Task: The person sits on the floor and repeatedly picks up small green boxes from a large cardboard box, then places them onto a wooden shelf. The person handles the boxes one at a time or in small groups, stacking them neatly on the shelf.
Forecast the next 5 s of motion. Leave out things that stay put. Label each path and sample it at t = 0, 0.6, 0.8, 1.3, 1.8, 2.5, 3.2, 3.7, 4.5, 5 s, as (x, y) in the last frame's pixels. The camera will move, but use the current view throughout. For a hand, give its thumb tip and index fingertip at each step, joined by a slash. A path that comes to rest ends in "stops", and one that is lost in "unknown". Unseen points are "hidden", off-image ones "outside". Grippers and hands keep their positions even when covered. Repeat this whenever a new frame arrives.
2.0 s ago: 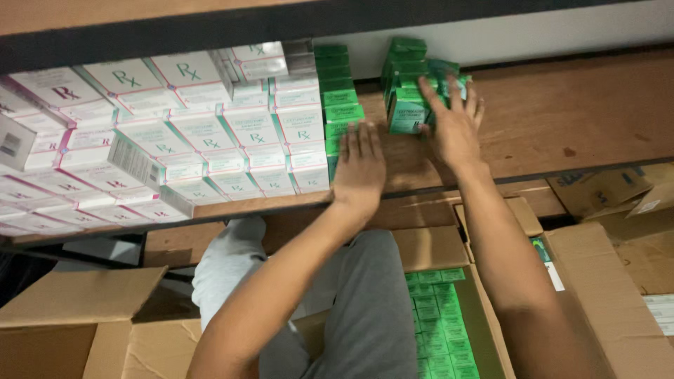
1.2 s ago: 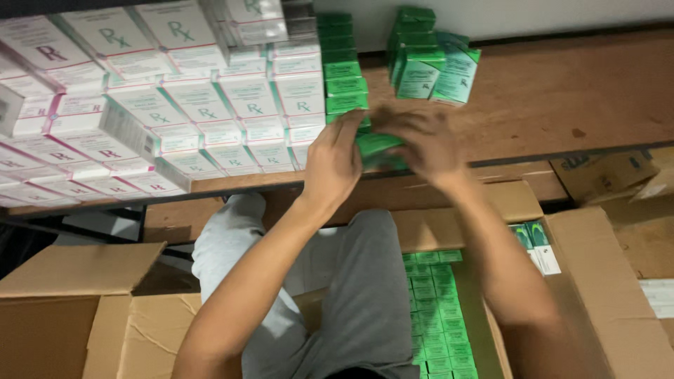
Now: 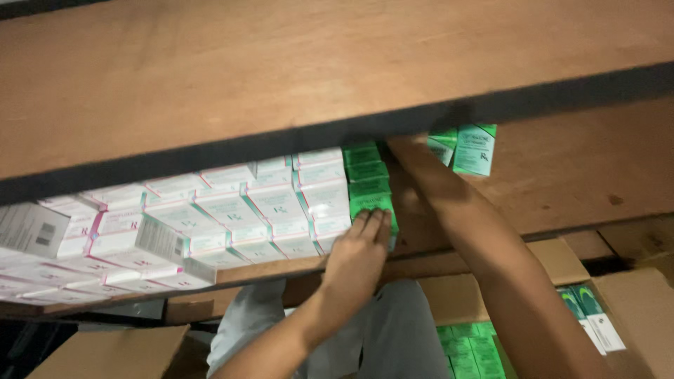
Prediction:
green Ceftriaxone box: (441, 146) (441, 146) (441, 146) (441, 146) (441, 146) (441, 146) (431, 212) (416, 173) (393, 169) (393, 169)
bunch of green medicine boxes: hidden hidden hidden (419, 156) (392, 157) (397, 150) (392, 156) stops
green Ceftriaxone box bundle: (475, 149) (475, 149) (475, 149) (475, 149) (475, 149) (475, 149) (475, 149) (475, 149) (473, 152) (459, 148)
left hand: (371, 249)/(385, 209) (373, 259)/(387, 212) (375, 255)/(388, 212) (374, 255)/(385, 211) (373, 257)/(385, 208) (376, 254)/(385, 208) (382, 244)/(382, 207) (382, 246)/(385, 207) (380, 248)/(385, 207) (387, 249)/(389, 210)
right hand: (382, 122)/(379, 105) (436, 115)/(439, 93) (451, 115)/(457, 91) (438, 163)/(438, 133) (402, 160)/(399, 133) (401, 166)/(396, 154) (441, 228)/(430, 184) (444, 176)/(425, 142) (468, 154)/(491, 133) (459, 125)/(465, 108)

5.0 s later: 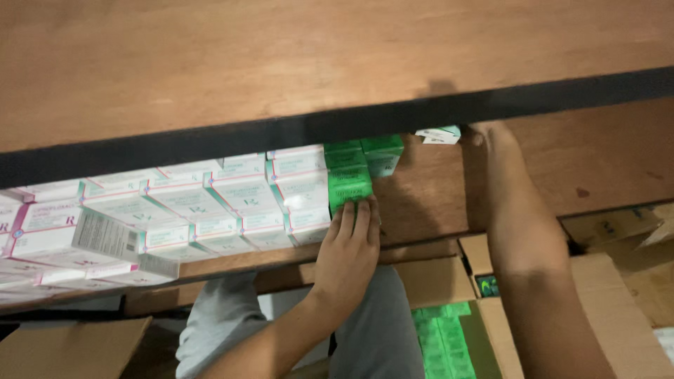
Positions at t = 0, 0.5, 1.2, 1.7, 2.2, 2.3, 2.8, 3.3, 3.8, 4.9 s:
green Ceftriaxone box bundle: (440, 134) (397, 183) (375, 175) (375, 175) (375, 175) (375, 175) (375, 175) (375, 175) hidden hidden
left hand: (366, 239)/(368, 198) (365, 237)/(367, 196) (394, 271)/(400, 232) outside/(420, 341) outside outside outside/(248, 347) (284, 298)/(270, 276) (260, 280)/(236, 262) (406, 285)/(427, 300)
right hand: (440, 110)/(446, 93) (402, 200)/(412, 159) (452, 306)/(470, 268) (426, 366)/(441, 332) outside outside outside/(288, 336) (314, 313)/(331, 278) (270, 321)/(272, 294) (395, 336)/(399, 320)

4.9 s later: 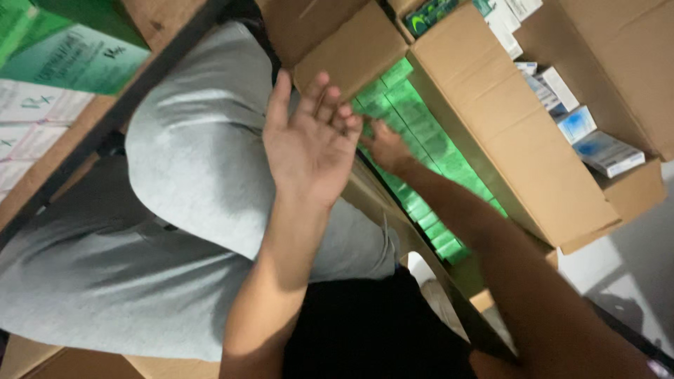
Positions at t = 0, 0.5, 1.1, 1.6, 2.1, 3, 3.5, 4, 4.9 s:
pair of green Ceftriaxone boxes: hidden (362, 129) (415, 145) (416, 134) (383, 129) outside outside outside outside
pair of green Ceftriaxone boxes: hidden hidden hidden hidden hidden hidden hidden (384, 83) (391, 95)
left hand: (279, 82)/(320, 86) (303, 102)/(312, 97) (410, 190)/(369, 94) (376, 154)/(375, 109) (332, 128)/(307, 86) outside (147, 14)/outside unknown
right hand: (368, 141)/(367, 123) (355, 134)/(347, 116) (427, 149)/(435, 79) (402, 194)/(464, 69) (394, 192)/(426, 66) (171, 38)/outside (338, 7)/outside (387, 118)/(379, 93) (381, 107)/(374, 91)

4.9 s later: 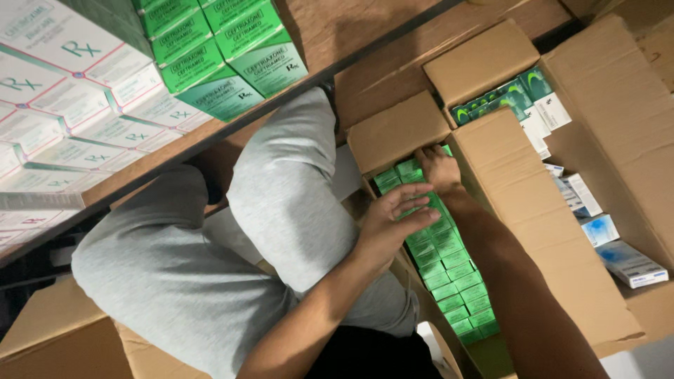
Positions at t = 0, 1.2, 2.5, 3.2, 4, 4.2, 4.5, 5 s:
pair of green Ceftriaxone boxes: (434, 158) (444, 203) (455, 186) (472, 195) (479, 236) (428, 215) outside outside
left hand: (433, 219)/(430, 191) (440, 220)/(431, 193) (426, 201)/(421, 182) (430, 203)/(435, 185) (442, 280)/(422, 204) (403, 248)/(363, 155) (331, 156)/(300, 52) (309, 98)/(329, 30)
right hand: (423, 167)/(419, 152) (476, 210)/(502, 173) (496, 202)/(521, 154) (527, 193)/(503, 150) (489, 279)/(572, 174) (454, 236)/(493, 141) (419, 18)/outside outside

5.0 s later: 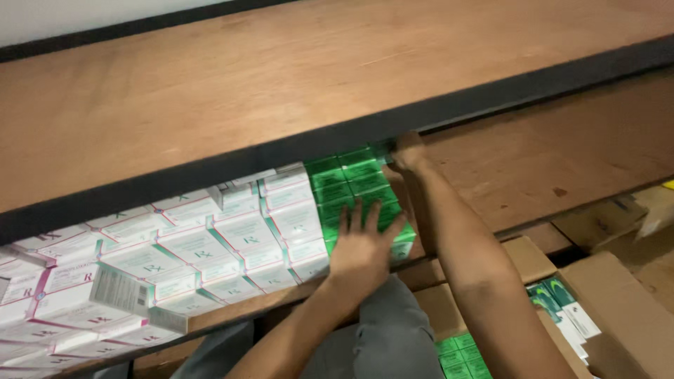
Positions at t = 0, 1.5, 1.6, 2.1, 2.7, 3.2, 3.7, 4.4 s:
pair of green Ceftriaxone boxes: hidden hidden hidden outside outside outside outside (515, 376)
left hand: (380, 249)/(402, 213) (501, 335)/(495, 297) (488, 328)/(493, 314) (449, 326)/(450, 322) (447, 328)/(443, 320) (448, 326)/(442, 318) (449, 331)/(438, 322) (477, 347)/(498, 361)
right hand: (390, 146)/(390, 128) (549, 311)/(551, 305) (558, 358)/(551, 345) outside outside outside outside outside/(552, 341)

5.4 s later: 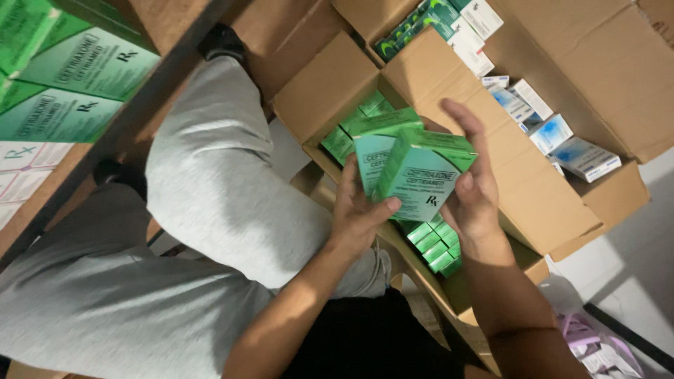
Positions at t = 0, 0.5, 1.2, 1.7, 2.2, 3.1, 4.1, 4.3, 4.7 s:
pair of green Ceftriaxone boxes: (411, 166) (404, 173) (421, 178) (399, 166) (410, 170) outside outside hidden hidden
left hand: (398, 202)/(372, 146) (404, 209)/(371, 145) (421, 225)/(396, 156) (402, 200)/(369, 150) (419, 211)/(381, 155) (195, 148)/outside (182, 93)/outside (251, 184)/(111, 90) (260, 172)/(292, 156)
right hand: (450, 178)/(449, 110) (425, 179)/(434, 147) (429, 194)/(436, 142) (414, 175)/(434, 112) (411, 186)/(431, 111) outside outside (330, 73)/(320, 36) (407, 193)/(408, 191)

